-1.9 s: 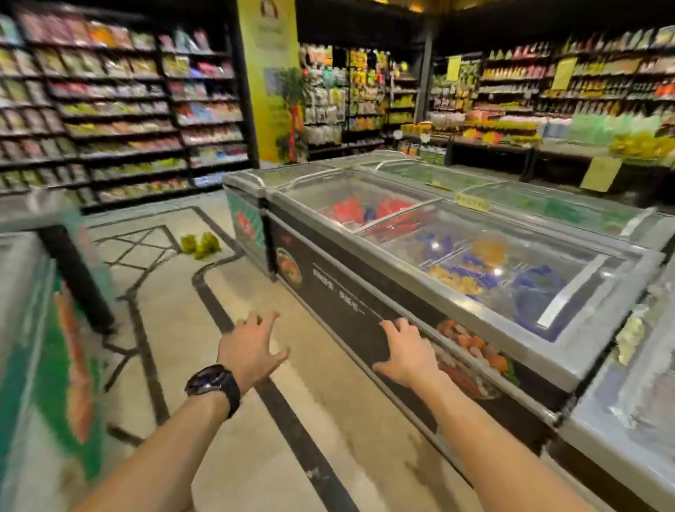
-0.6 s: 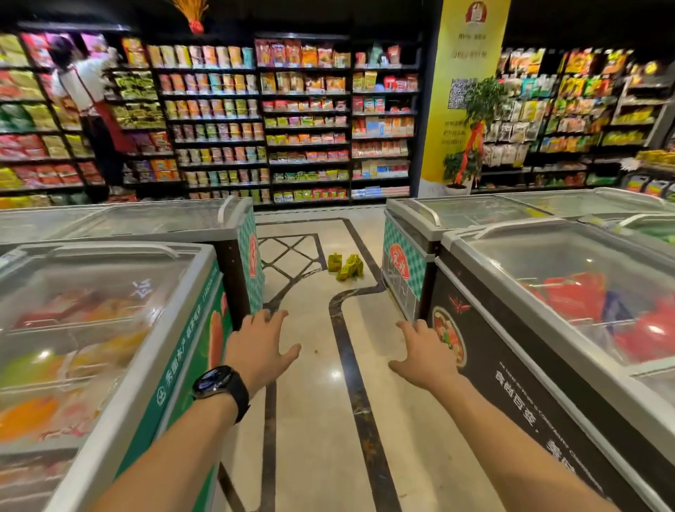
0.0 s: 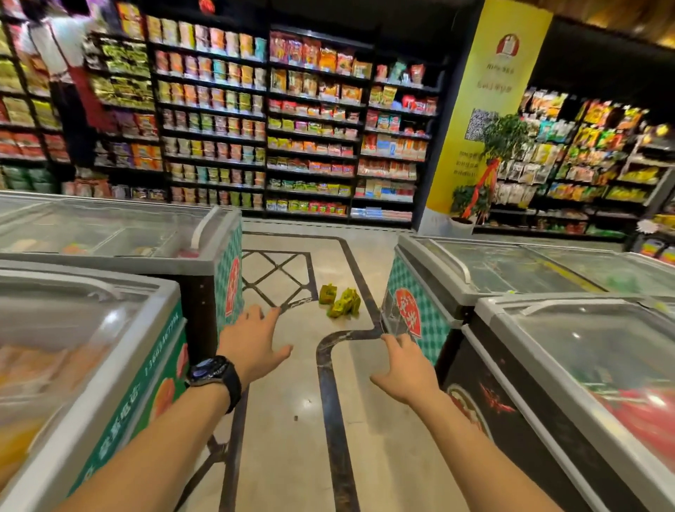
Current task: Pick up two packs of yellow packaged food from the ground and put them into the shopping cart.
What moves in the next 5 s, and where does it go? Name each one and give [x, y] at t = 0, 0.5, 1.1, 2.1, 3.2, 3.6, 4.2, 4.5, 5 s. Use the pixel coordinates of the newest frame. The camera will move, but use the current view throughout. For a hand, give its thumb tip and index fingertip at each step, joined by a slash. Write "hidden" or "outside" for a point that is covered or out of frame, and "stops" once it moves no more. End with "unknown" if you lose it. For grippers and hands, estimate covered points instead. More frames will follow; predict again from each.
yellow soybean paste pouch: [328, 295] [328, 295] [328, 295] [328, 295] [324, 295] [320, 293] [318, 238] [321, 212] [334, 203]
yellow soybean paste pouch: [339, 307] [339, 307] [339, 307] [339, 307] [330, 304] [331, 298] [334, 234] [336, 213] [341, 204]
left hand: [295, 340]/[281, 304] [305, 266]/[299, 250] [311, 223]/[307, 216] [323, 261]/[320, 258] [323, 298]/[322, 294] [320, 294]/[319, 292] [318, 233]/[316, 244] [320, 208]/[322, 216] [329, 196]/[338, 208]
right hand: [369, 371]/[383, 333] [342, 286]/[350, 270] [338, 235]/[345, 228] [341, 278]/[347, 280] [328, 309]/[334, 303] [329, 302]/[333, 297] [332, 234]/[334, 240] [335, 214]/[339, 215] [336, 199]/[348, 213]

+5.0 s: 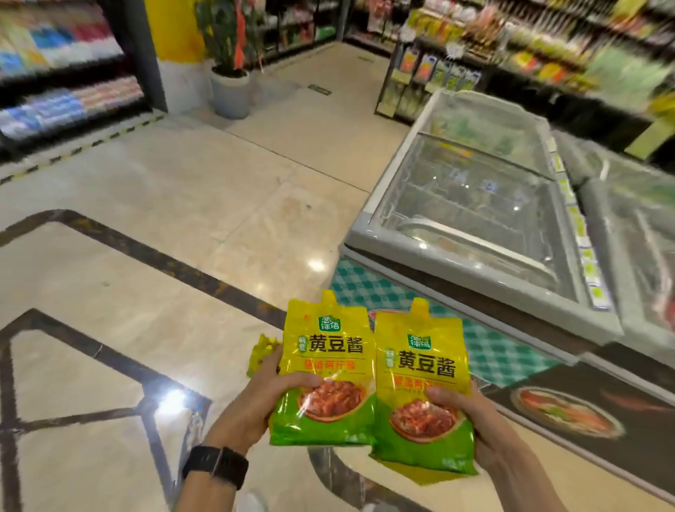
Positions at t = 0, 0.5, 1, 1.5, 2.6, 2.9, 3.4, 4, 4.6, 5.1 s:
yellow soybean paste pouch: [326, 371] [512, 404] outside outside outside outside outside outside outside outside
yellow soybean paste pouch: [422, 389] [635, 477] outside outside outside outside hidden hidden outside outside
left hand: [330, 392]/[318, 348] [519, 422]/[487, 368] outside outside outside outside outside outside outside outside
right hand: [426, 412]/[414, 371] [638, 506]/[576, 440] outside outside outside outside unknown

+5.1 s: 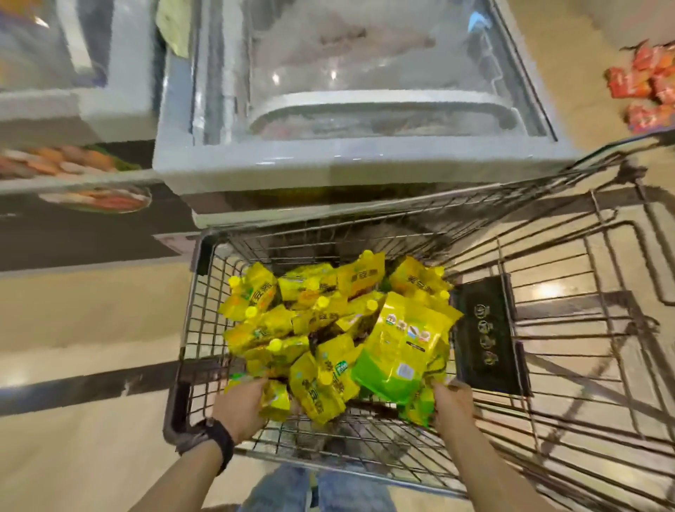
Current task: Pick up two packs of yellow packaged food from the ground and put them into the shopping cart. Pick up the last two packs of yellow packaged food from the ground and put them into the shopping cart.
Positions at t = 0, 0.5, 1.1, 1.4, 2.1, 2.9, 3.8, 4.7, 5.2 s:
yellow soybean paste pouch: [264, 398] [254, 432] hidden hidden hidden hidden hidden hidden hidden
yellow soybean paste pouch: [424, 399] [408, 442] hidden hidden hidden hidden hidden hidden hidden
left hand: [274, 409]/[273, 394] [276, 396]/[266, 349] [131, 392]/[80, 333] outside unknown
right hand: [422, 381]/[429, 388] [390, 404]/[415, 358] [263, 337]/[243, 266] outside unknown

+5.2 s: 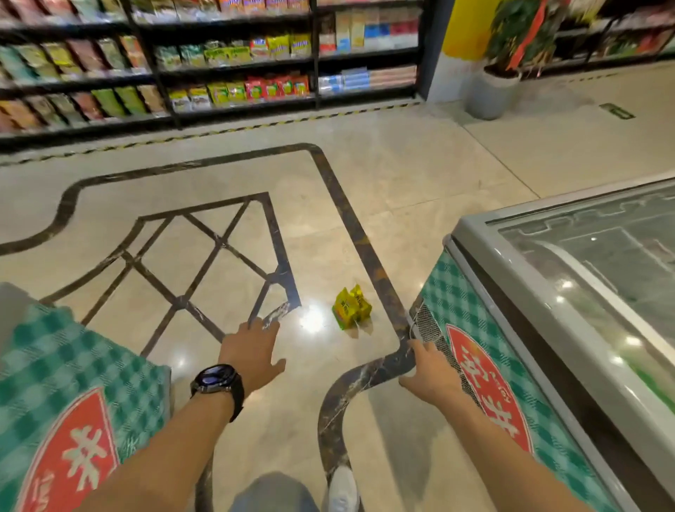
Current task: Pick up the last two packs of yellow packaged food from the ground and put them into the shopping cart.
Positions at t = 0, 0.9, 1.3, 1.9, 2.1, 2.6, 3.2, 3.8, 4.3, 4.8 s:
yellow soybean paste pouch: [347, 309] [347, 309] [346, 311] [336, 308] [337, 300] [346, 234] [481, 336] outside hidden hidden
yellow soybean paste pouch: [360, 303] [360, 303] [363, 299] [364, 310] [365, 305] [389, 248] [522, 457] hidden hidden hidden
left hand: [287, 357]/[275, 326] [339, 307]/[342, 288] [344, 312]/[345, 302] [340, 310]/[334, 305] [340, 302]/[335, 296] [348, 235]/[345, 229] [479, 339]/[492, 333] unknown
right hand: [398, 378]/[409, 341] [359, 308]/[370, 296] [357, 305]/[364, 304] [362, 316]/[364, 309] [363, 311]/[365, 307] [381, 256]/[391, 251] [498, 452]/[519, 461] unknown

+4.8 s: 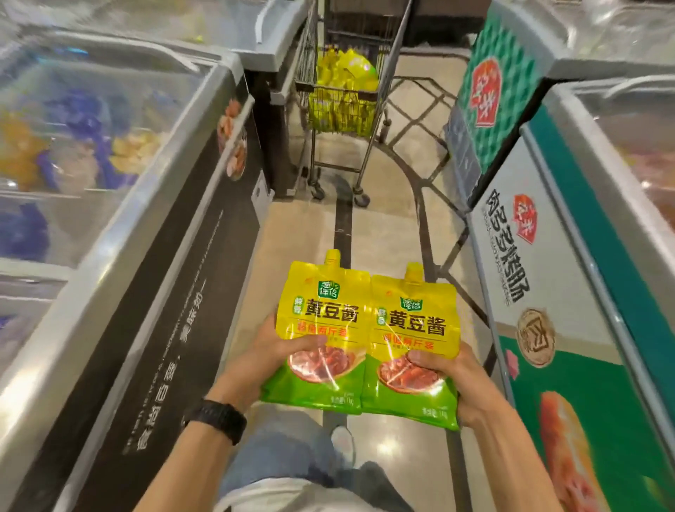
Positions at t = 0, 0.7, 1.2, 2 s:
yellow soybean paste pouch: [321, 335] [389, 116] [409, 56] [347, 36]
yellow soybean paste pouch: [412, 348] [444, 118] [449, 53] [378, 19]
left hand: [329, 349]/[316, 314] [397, 110]/[384, 119] [421, 47]/[397, 71] [355, 39]/[336, 37]
right hand: [410, 372]/[403, 337] [442, 117]/[438, 129] [452, 54]/[446, 63] [383, 27]/[381, 19]

